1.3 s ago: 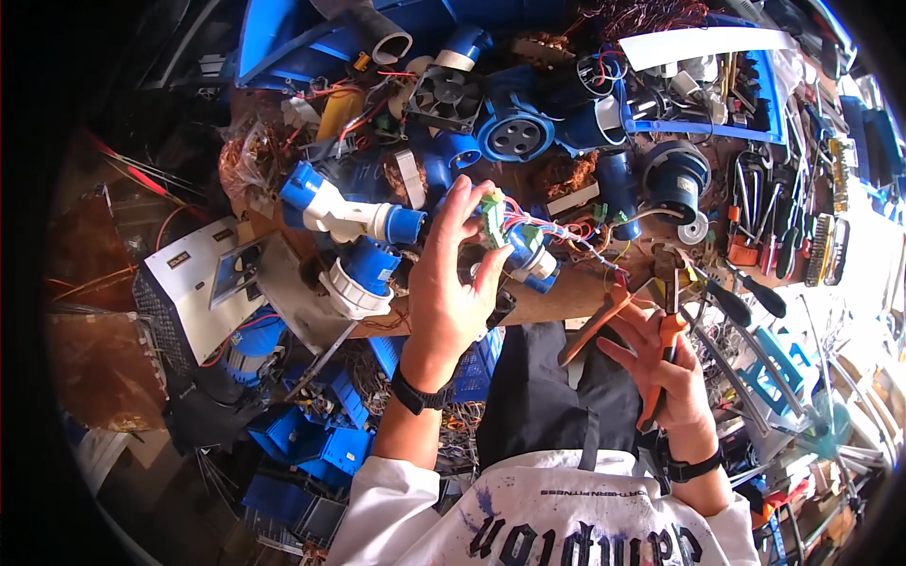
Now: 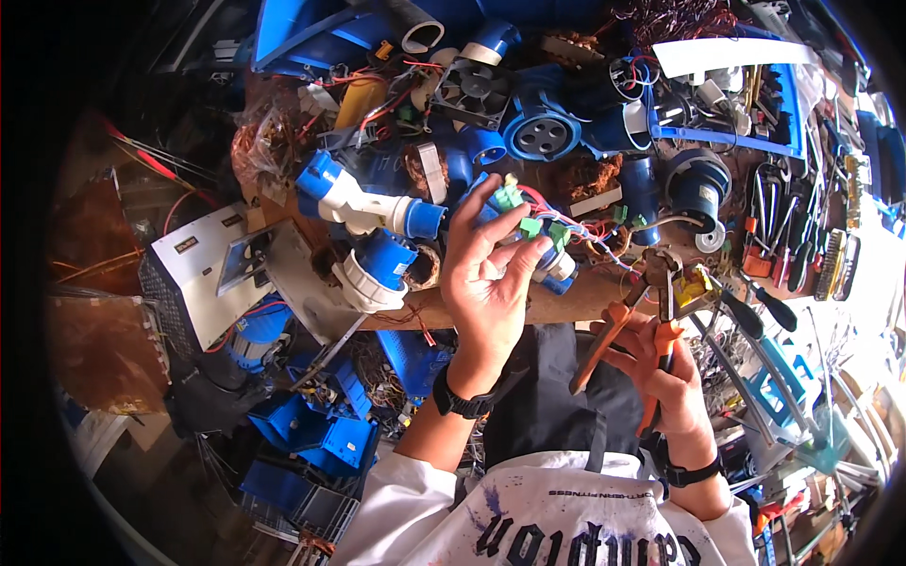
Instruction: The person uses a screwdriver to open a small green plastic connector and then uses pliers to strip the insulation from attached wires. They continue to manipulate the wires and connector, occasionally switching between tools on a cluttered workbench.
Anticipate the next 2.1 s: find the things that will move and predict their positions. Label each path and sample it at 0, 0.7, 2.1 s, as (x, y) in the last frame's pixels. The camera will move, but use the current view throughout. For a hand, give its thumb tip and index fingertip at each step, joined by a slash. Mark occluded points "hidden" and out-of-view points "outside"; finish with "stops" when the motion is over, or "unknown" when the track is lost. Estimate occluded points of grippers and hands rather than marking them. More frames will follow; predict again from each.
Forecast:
green connectors with colored wire bundle: (538, 215) (555, 241) (543, 244)
left hand: (542, 241)/(529, 205) (538, 255)/(534, 228) (556, 278)/(538, 250)
right hand: (645, 385)/(639, 338) (643, 377)/(631, 315) (640, 363)/(635, 319)

